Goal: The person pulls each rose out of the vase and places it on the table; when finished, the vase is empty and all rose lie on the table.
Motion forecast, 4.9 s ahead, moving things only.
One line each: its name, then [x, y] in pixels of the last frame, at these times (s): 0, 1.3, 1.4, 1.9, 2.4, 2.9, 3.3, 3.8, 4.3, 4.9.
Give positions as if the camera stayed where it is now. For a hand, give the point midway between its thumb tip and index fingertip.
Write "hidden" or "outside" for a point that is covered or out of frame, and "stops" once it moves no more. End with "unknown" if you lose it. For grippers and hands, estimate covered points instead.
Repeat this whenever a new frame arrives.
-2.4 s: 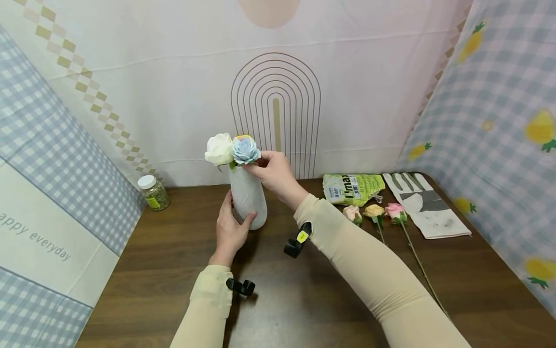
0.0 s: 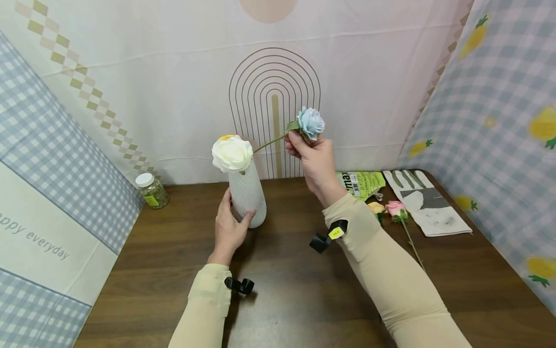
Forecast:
light blue rose: [310, 123] [383, 163] [378, 166] [358, 173] [337, 183] [332, 192] [328, 199] [329, 206] stops
right hand: [291, 134] [367, 173] [366, 177] [355, 191] [338, 202] [333, 208] [330, 215] [330, 222] stops

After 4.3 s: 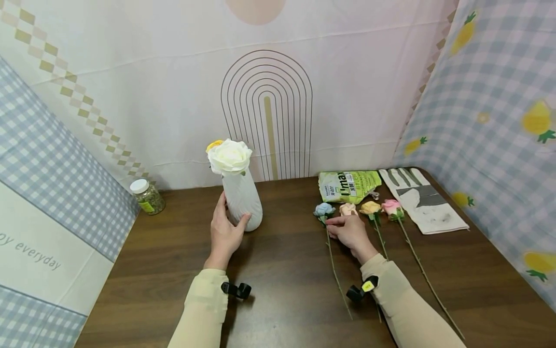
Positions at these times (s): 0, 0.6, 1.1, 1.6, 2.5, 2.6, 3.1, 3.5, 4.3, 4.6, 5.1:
white rose: [229, 158] [229, 158] [229, 158] [229, 158] [229, 158] [229, 158] [229, 157] [229, 156] [249, 130] [247, 115] [255, 135]
right hand: [328, 225] [329, 226] [330, 224] [324, 210] [247, 171] [245, 170] [234, 170] [232, 167] [242, 148] [245, 142] [244, 149]

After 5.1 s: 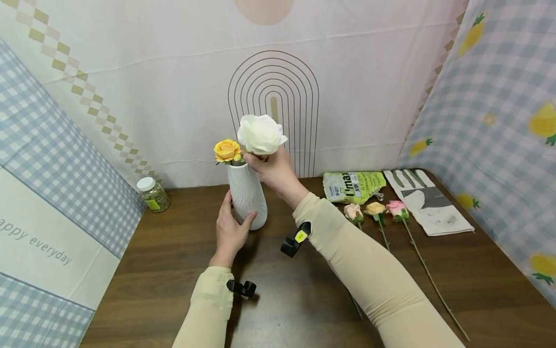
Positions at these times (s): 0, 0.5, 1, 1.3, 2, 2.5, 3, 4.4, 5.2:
white rose: [261, 134] [278, 131] [306, 134] [300, 128] [361, 120] [398, 140] [325, 171] [308, 207] [308, 210]
right hand: [250, 149] [253, 146] [270, 138] [269, 136] [316, 124] [358, 156] [329, 194] [314, 234] [313, 237]

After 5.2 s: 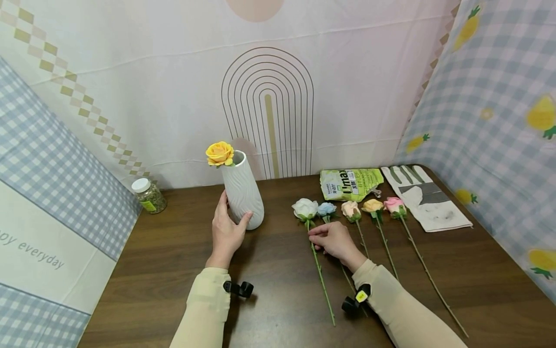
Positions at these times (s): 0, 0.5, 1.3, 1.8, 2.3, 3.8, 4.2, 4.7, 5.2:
bright yellow rose: [220, 154] [220, 154] [220, 154] [220, 154] [221, 153] [216, 156] [226, 143] [236, 144] [246, 140]
right hand: [310, 237] [311, 235] [297, 205] [243, 165] [228, 157] [223, 165] [231, 158] [238, 160] [243, 154]

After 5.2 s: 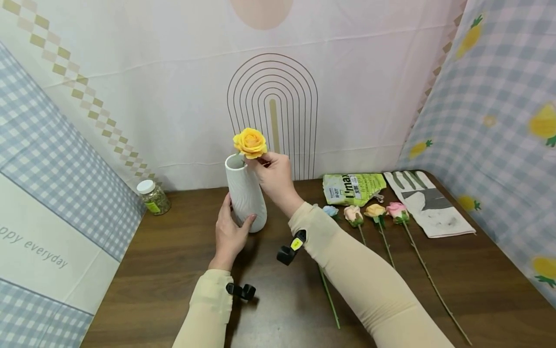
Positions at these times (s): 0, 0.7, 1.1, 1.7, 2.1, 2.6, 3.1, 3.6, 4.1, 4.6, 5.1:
bright yellow rose: [250, 143] [260, 138] [259, 135] [305, 124] [369, 120] [342, 149] [289, 188] [285, 201] [282, 212] stops
right hand: [247, 156] [253, 151] [253, 147] [288, 135] [342, 127] [331, 167] [293, 204] [288, 220] [285, 230] stops

